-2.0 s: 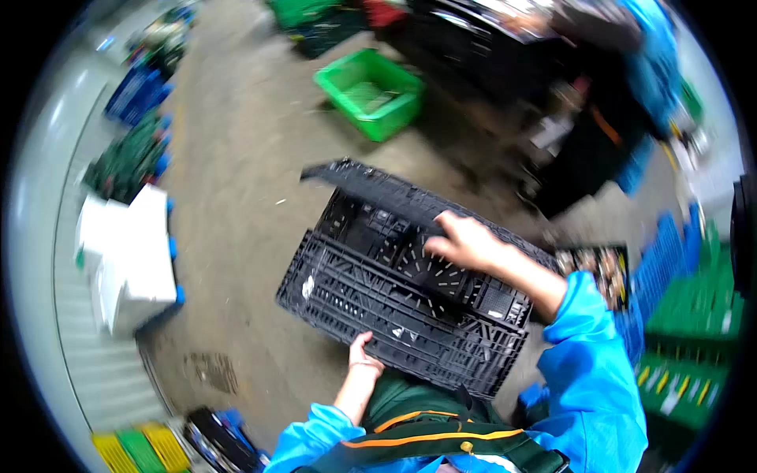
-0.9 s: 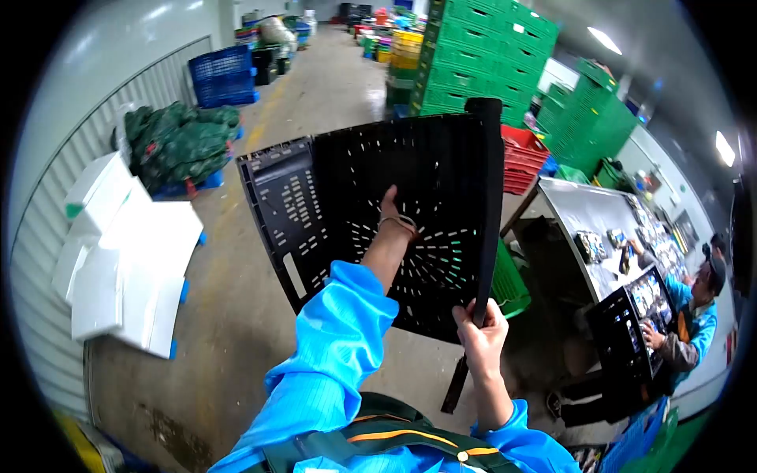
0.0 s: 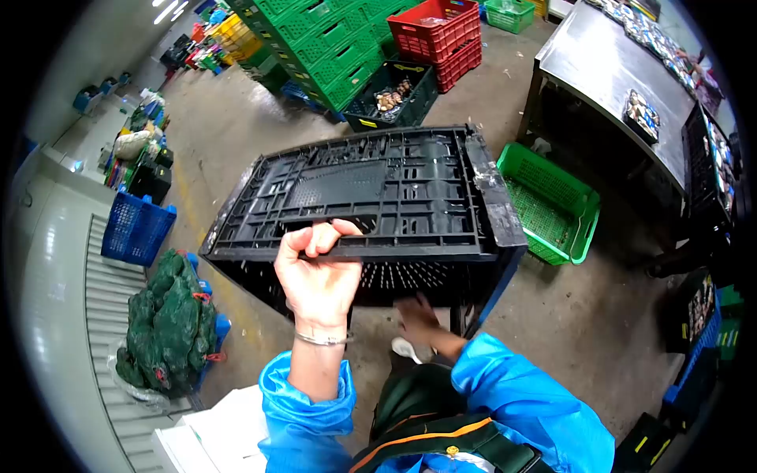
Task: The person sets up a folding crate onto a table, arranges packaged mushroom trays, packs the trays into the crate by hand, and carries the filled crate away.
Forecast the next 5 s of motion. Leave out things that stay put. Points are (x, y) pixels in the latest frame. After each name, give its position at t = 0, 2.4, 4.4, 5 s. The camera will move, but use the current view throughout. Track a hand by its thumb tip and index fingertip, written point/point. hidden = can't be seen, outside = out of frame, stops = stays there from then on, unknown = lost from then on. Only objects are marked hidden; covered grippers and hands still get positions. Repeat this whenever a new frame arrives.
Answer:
black folding crate: (367, 219) (476, 194) (604, 9) (615, 24)
left hand: (301, 232)/(298, 255) (249, 239)/(248, 241) outside outside
right hand: (401, 326)/(398, 306) (461, 116)/(456, 119) outside outside

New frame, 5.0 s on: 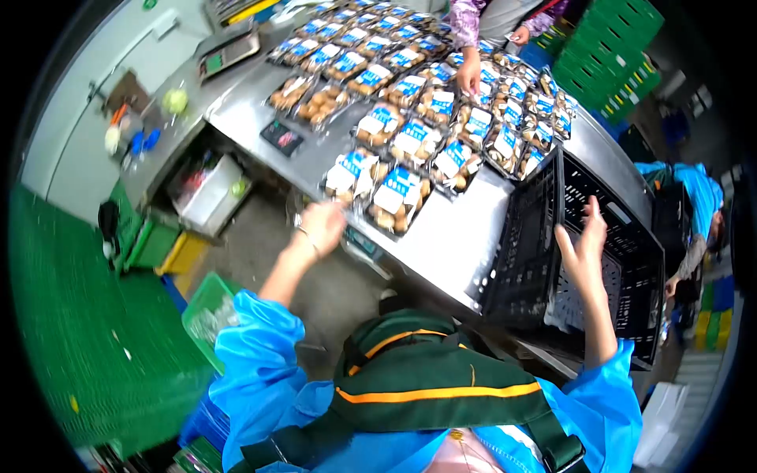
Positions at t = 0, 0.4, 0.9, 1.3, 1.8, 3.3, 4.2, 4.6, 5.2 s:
packaged mushroom tray: (352, 174) (356, 143) (342, 126) (347, 131) (335, 117) (621, 130) (571, 190) (554, 208) (555, 202)
packaged mushroom tray: (397, 197) (396, 176) (378, 160) (383, 164) (365, 151) (634, 156) (581, 225) (572, 220) (572, 220)
packaged mushroom tray: (378, 124) (378, 124) (378, 124) (378, 124) (378, 124) hidden (607, 246) (615, 241) (615, 241)
packaged mushroom tray: (415, 142) (415, 142) (415, 142) (415, 142) (414, 134) (638, 220) (614, 245) stops
packaged mushroom tray: (454, 163) (454, 163) (454, 163) (461, 158) (457, 157) (651, 253) (630, 266) (638, 262) (638, 262)
left hand: (335, 218)/(339, 204) (341, 195)/(364, 183) (332, 159)/(336, 156) (344, 170)/(356, 170) (322, 147)/(332, 146) (650, 124)/(656, 124) (590, 225)/(590, 221) (569, 248)/(567, 242) (566, 240)/(579, 216)
right hand: (565, 223)/(580, 199) (407, 189)/(415, 197) (410, 159)/(418, 155) (414, 147)/(411, 128) (417, 142)/(416, 135) (650, 250)/(651, 243) (614, 266)/(611, 263) (639, 246)/(640, 235) (615, 279)/(623, 248)

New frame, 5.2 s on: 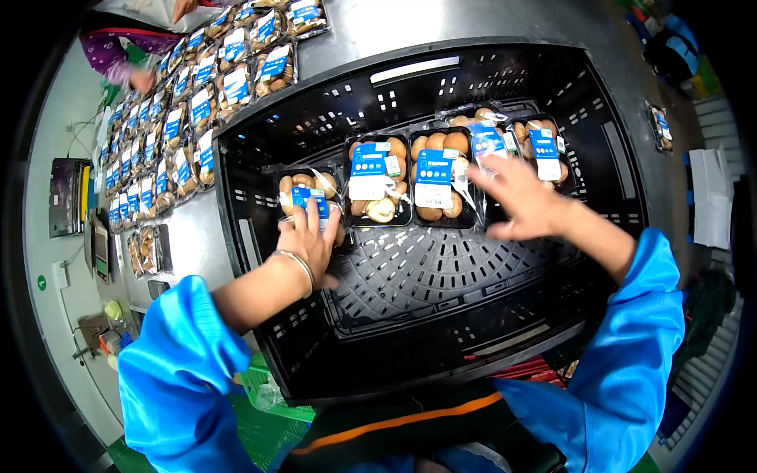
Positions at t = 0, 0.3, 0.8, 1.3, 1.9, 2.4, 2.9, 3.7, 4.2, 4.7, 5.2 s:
packaged mushroom tray: (439, 177) (433, 165) (428, 152) (425, 151) (434, 159) stops
packaged mushroom tray: (189, 171) (189, 171) (189, 171) (189, 171) (189, 171) (189, 171) (189, 171) (176, 175) (149, 243) (92, 255) (342, 283)
packaged mushroom tray: (218, 155) (218, 155) (218, 155) (218, 155) (218, 155) (218, 155) (218, 155) (206, 160) (158, 213) (112, 160) (409, 279)
packaged mushroom tray: (253, 141) (253, 141) (253, 141) (253, 141) (253, 141) (253, 141) (253, 141) (242, 144) (193, 201) (351, 30) (476, 261)
packaged mushroom tray: (233, 150) (233, 150) (233, 150) (233, 150) (233, 150) (233, 150) (230, 150) (228, 142) (177, 245) (227, 366) (537, 255)
left hand: (328, 275)/(338, 207) (320, 247)/(303, 200) (446, 238)/(486, 191) (438, 209)/(458, 182) (289, 291)/(282, 245) (177, 245)/(169, 230) (178, 213)/(173, 198) (170, 197)/(171, 192) (129, 240)/(126, 238) (48, 289)/(39, 263) (393, 343)/(387, 327)
right hand: (496, 229)/(478, 167) (471, 210)/(447, 167) (536, 205)/(531, 141) (510, 207)/(498, 152) (445, 247)/(419, 218) (136, 273)/(131, 253) (227, 190)/(207, 167) (211, 182)/(206, 175) (150, 241)/(155, 234) (125, 341)/(95, 323) (509, 321)/(501, 301)

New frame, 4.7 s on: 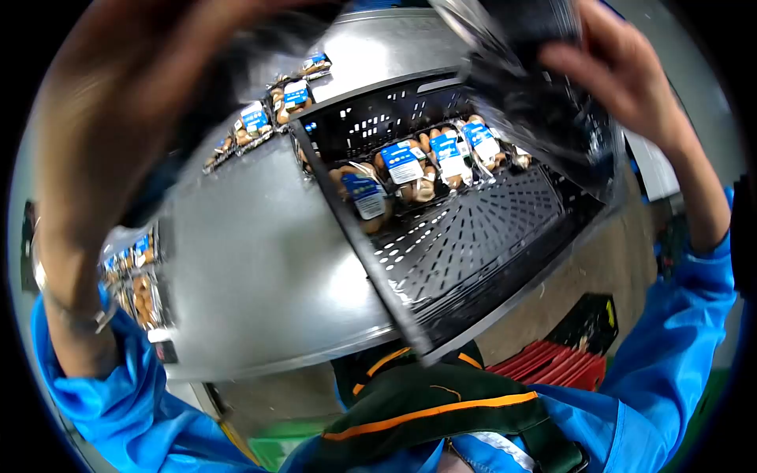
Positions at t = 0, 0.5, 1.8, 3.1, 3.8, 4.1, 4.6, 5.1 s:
packaged mushroom tray: (160, 177) (408, 269) (423, 277) stops
packaged mushroom tray: (260, 59) (459, 256) (464, 252) stops
packaged mushroom tray: (509, 35) (504, 228) (504, 222) stops
packaged mushroom tray: (556, 124) (557, 193) (535, 204) stops
packaged mushroom tray: hidden hidden (213, 144) (202, 233) (369, 189) (378, 188) (375, 198) hidden
packaged mushroom tray: hidden hidden (249, 122) (228, 147) (439, 177) (447, 175) (440, 170) hidden
packaged mushroom tray: (294, 100) (294, 100) (294, 100) (560, 170) (562, 189) stops
left hand: (237, 20)/outside (486, 294)/(474, 285) (236, 159)/(239, 140) (191, 163)/(192, 160) (444, 206)/(445, 199) (464, 213)/(473, 194) (443, 244)/(390, 213) (205, 260)/(195, 250)
right hand: (548, 69)/(550, 47) (559, 240)/(546, 232) (399, 79)/(391, 70) (586, 155)/(587, 157) (553, 155)/(551, 160) (541, 126)/(535, 130) (462, 165)/(454, 155) (443, 107)/(442, 94)

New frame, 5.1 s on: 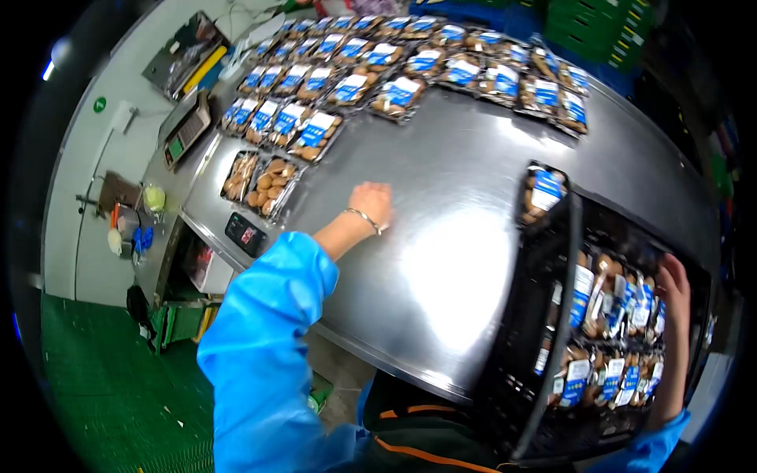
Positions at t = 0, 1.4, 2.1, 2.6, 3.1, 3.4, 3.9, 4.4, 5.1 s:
packaged mushroom tray: (315, 134) (317, 148) (326, 150) (315, 146) (318, 147) (325, 140) stops
packaged mushroom tray: (399, 96) (366, 104) (387, 111) (442, 121) (573, 79) (662, 190) (694, 274) (638, 291) (632, 290)
packaged mushroom tray: hidden (398, 98) (416, 110) (450, 167) (572, 217) (636, 254) (700, 306) (670, 304) (654, 299)
left hand: (390, 207)/(385, 189) (283, 166)/(287, 157) (284, 158)/(291, 151) (290, 176)/(282, 155) (287, 138)/(274, 123) (315, 157)/(302, 138) (381, 190)/(381, 185) (638, 366)/(656, 346) (670, 323)/(686, 296)
right hand: (657, 269)/(659, 254) (365, 124)/(359, 114) (383, 126)/(380, 123) (440, 142)/(441, 133) (557, 182)/(598, 177) unknown

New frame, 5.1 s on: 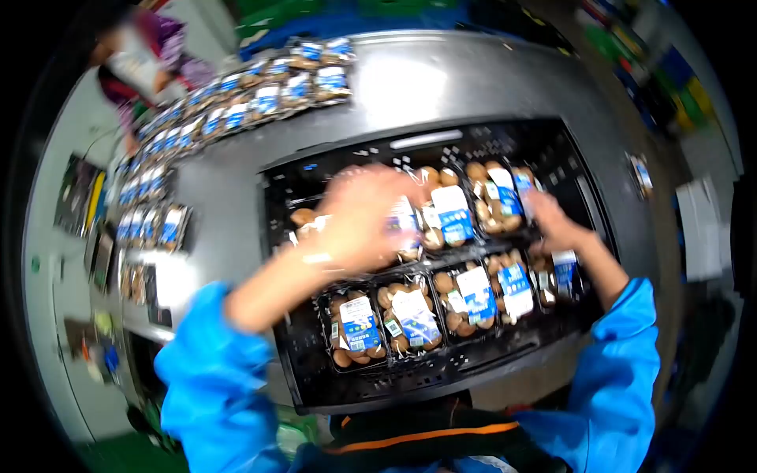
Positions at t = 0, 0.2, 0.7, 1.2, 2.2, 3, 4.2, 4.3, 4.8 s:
packaged mushroom tray: hidden hidden (209, 122) (209, 122) (187, 240) (339, 323) (345, 334) (345, 334) (355, 354)
packaged mushroom tray: hidden hidden (170, 137) (197, 115) (178, 189) (392, 338) (405, 334) (403, 328) (405, 336)
packaged mushroom tray: hidden hidden (266, 102) (266, 102) (201, 83) (452, 317) (459, 321) stops
packaged mushroom tray: hidden hidden (294, 92) (294, 92) (252, 102) (509, 306) (518, 301) (519, 300) (518, 308)
packaged mushroom tray: hidden hidden (217, 109) (276, 83) (256, 95) (549, 290) (562, 283) stops
left hand: (402, 231)/(411, 185) (218, 190)/(217, 173) (224, 214)/(214, 191) (236, 129)/(236, 117) (176, 206)/(178, 203) (375, 376)/(378, 361) (413, 371)/(430, 329) (403, 372)/(428, 335) (378, 353)/(377, 304)
right hand: (539, 225)/(531, 185) (570, 184)/(567, 165) (241, 131)/(240, 124) (295, 103)/(286, 90) (233, 52)/(251, 40) (521, 317)/(514, 303) (491, 340)/(465, 325) (491, 339)/(466, 332) (505, 331)/(490, 323)

